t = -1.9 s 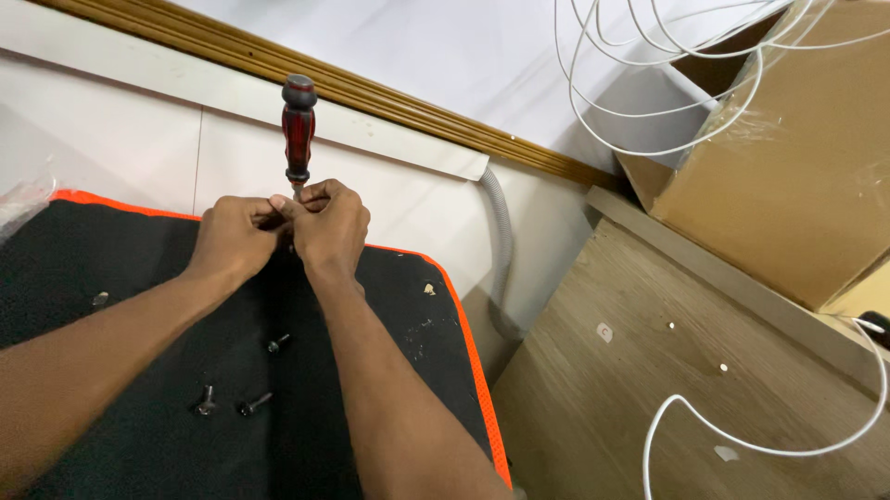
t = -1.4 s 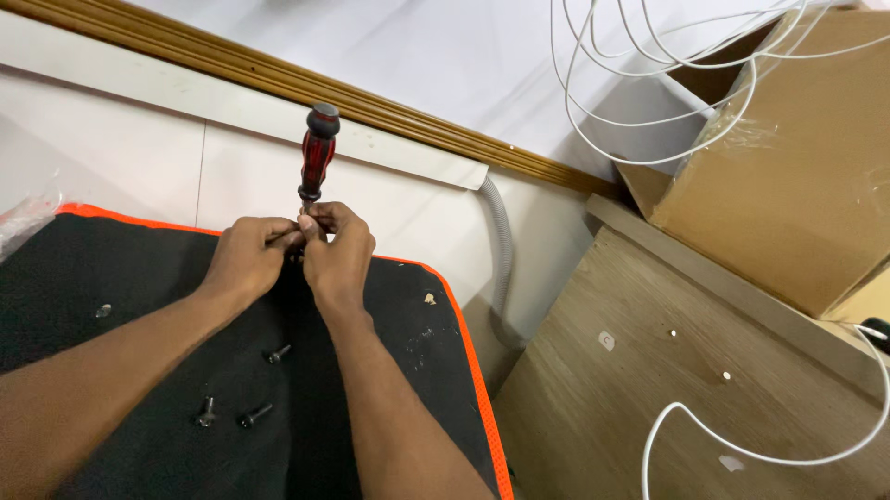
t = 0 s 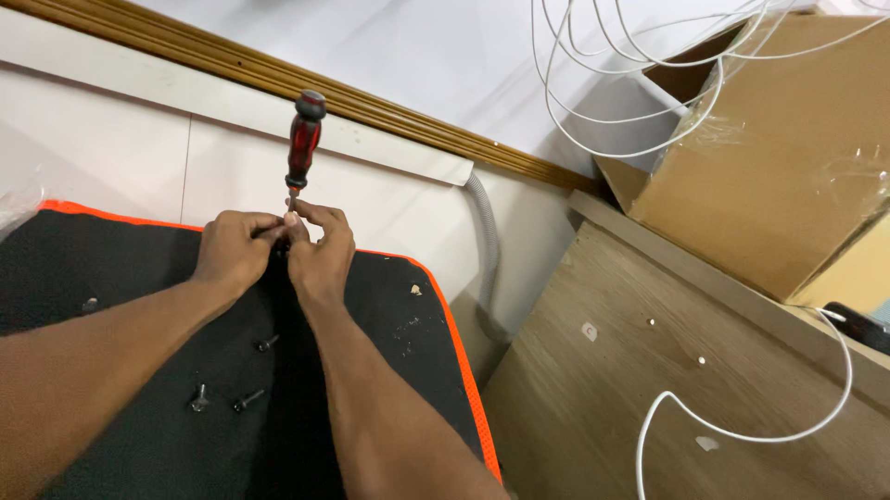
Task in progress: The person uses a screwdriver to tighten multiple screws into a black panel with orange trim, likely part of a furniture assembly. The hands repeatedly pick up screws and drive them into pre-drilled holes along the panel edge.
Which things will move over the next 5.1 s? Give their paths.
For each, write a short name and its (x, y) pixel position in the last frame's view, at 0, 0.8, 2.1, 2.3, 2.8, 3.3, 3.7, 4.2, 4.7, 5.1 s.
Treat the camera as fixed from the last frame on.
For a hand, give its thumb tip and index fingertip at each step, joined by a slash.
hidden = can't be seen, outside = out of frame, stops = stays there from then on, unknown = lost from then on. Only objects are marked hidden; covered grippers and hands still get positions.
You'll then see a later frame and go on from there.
red and black screwdriver: (303, 144) (312, 154) (319, 159) (321, 158) (302, 153) (312, 161) (308, 158) (307, 160) (294, 149) (310, 157)
right hand: (290, 213)/(292, 202) (289, 218)/(301, 218) (287, 207)/(297, 208) (280, 210)/(302, 218) (290, 208)/(296, 206) (279, 217)/(300, 221) (287, 213)/(292, 209) (274, 213)/(292, 218) (297, 212)/(296, 210) (289, 214)/(305, 212)

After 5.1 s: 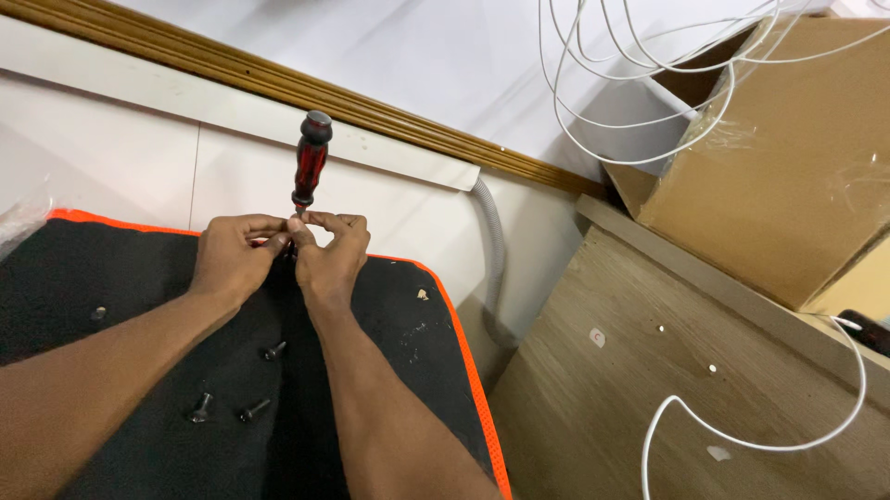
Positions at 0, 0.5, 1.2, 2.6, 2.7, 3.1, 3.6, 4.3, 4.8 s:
red and black screwdriver: (310, 164) (300, 165) (333, 178) (293, 162) (297, 158) (292, 162) (303, 174) (372, 265) (370, 270)
black screw: (291, 253) (284, 253) (284, 251) hidden hidden hidden hidden (265, 254) (265, 254)
left hand: (286, 239)/(290, 230) (277, 241)/(288, 238) (277, 245)/(287, 241) (280, 244)/(282, 231) (283, 238)/(285, 227) (280, 239)/(288, 237) (286, 238)/(284, 230) (278, 237)/(260, 243) (248, 243)/(231, 248)
right hand: (289, 221)/(305, 218) (283, 218)/(293, 209) (287, 215)/(297, 221) (276, 216)/(296, 234) (277, 214)/(296, 232) (287, 223)/(285, 216) (282, 225)/(298, 229) (330, 238)/(339, 239) (324, 250)/(325, 257)

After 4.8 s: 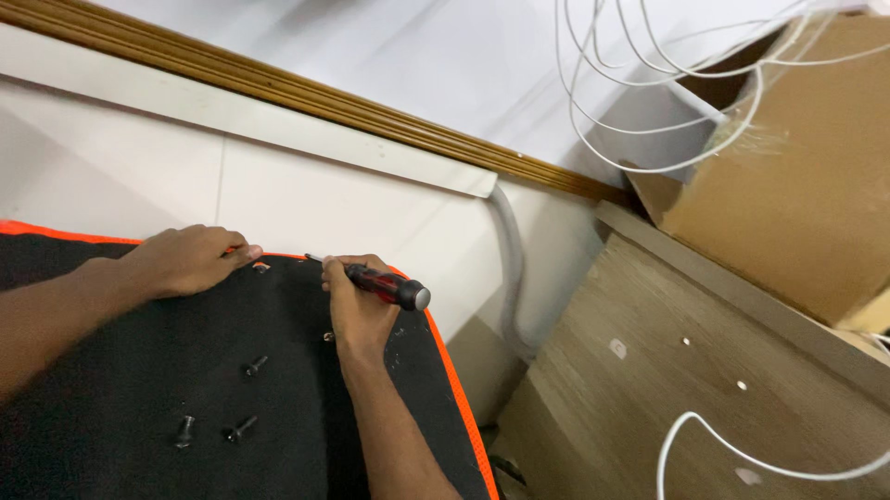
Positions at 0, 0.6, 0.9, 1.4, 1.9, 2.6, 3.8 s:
red and black screwdriver: (375, 282) (387, 278) (389, 282) (373, 292) (353, 278) (386, 278) (385, 272)
black screw: (254, 367) (254, 367) (316, 316) (381, 263) (372, 257) (363, 257) (354, 255)
black panel with orange trim: (220, 393) (210, 410) (215, 408) (239, 386) (238, 379) (231, 372) (231, 372)
left hand: (257, 252)/(242, 257) (261, 343)/(241, 304) (276, 361)/(278, 345) (352, 255)/(355, 248) (342, 250)/(344, 245) (332, 249)/(340, 247) (316, 259)/(323, 247)
right hand: (329, 262)/(331, 269) (329, 257)/(333, 263) (341, 260)/(342, 266) (345, 265)/(344, 271) (325, 261)/(325, 267) (358, 264)/(364, 272) (361, 259)/(361, 271)

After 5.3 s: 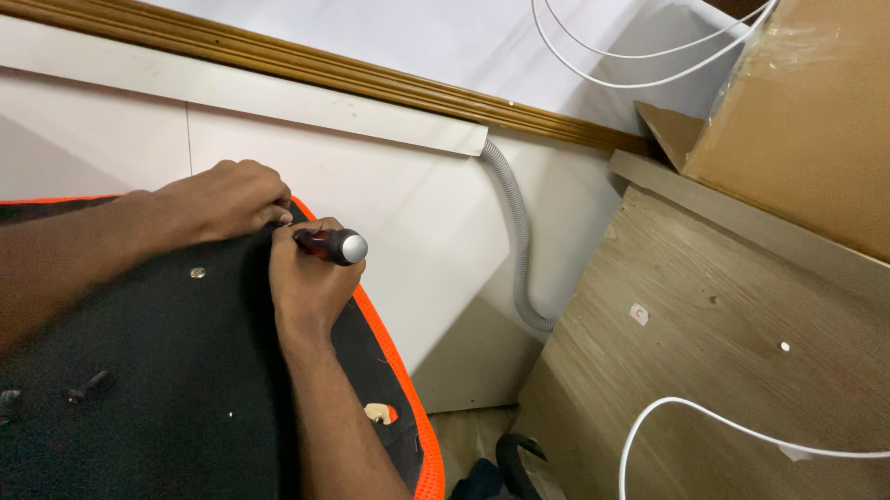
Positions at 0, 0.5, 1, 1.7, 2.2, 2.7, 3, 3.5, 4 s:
left hand: (287, 219)/(279, 213) (282, 213)/(289, 206) (294, 227)/(287, 207) (277, 203)/(270, 202) (279, 211)/(282, 204) (292, 214)/(284, 213) (287, 214)/(293, 211) (288, 222)/(296, 211) (291, 221)/(300, 196)

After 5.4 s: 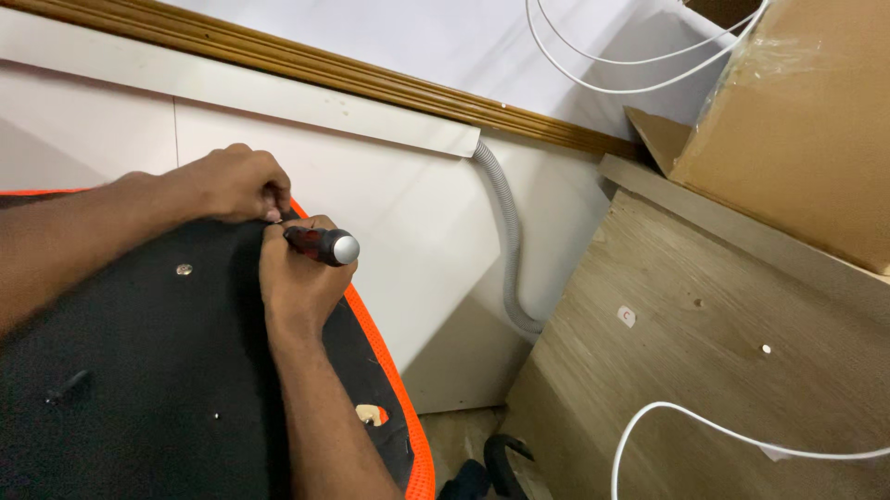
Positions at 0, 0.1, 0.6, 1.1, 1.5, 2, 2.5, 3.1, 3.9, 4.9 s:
red and black screwdriver: (314, 243) (315, 244) (316, 243) (350, 215) (334, 182) (330, 162) (294, 105) (309, 111) (294, 93) (289, 97)
left hand: (274, 220)/(279, 207) (284, 216)/(311, 203) (274, 212)/(276, 198) (265, 210)/(274, 195) (258, 214)/(273, 204) (251, 214)/(275, 200) (274, 206)/(268, 193) (276, 191)/(281, 188) (268, 190)/(271, 185) (277, 205)/(274, 195)
right hand: (277, 228)/(284, 242) (277, 228)/(282, 239) (280, 229)/(286, 247) (306, 203)/(310, 211) (289, 195)/(305, 203) (288, 188)/(309, 193) (276, 162)/(290, 171) (273, 169)/(283, 158) (269, 162)/(286, 164) (268, 172)/(287, 175)

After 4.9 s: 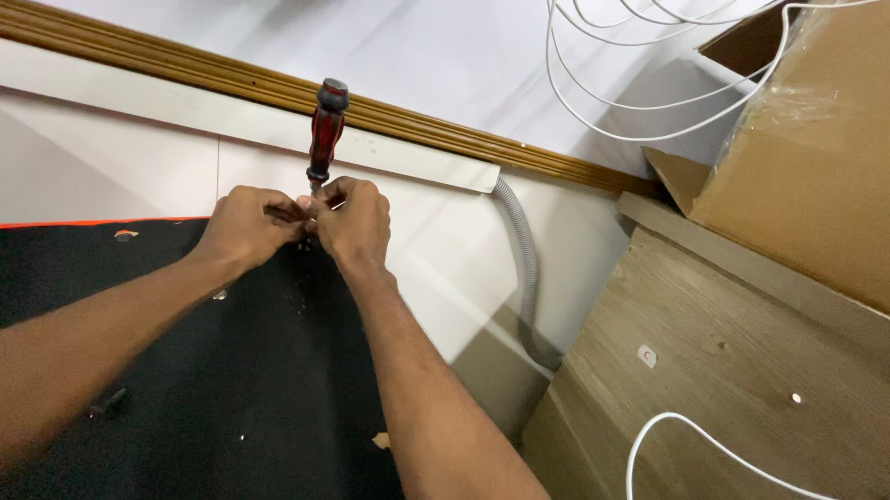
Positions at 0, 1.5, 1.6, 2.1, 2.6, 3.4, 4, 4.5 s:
red and black screwdriver: (325, 135) (307, 135) (312, 137) (336, 140) (331, 137) (325, 142) (320, 143) (330, 141)
right hand: (302, 202)/(318, 205) (294, 207)/(311, 212) (293, 202)/(302, 198) (296, 207)/(321, 216) (307, 201)/(315, 199) (298, 209)/(316, 218) (308, 212)/(314, 215) (319, 216)/(319, 206)

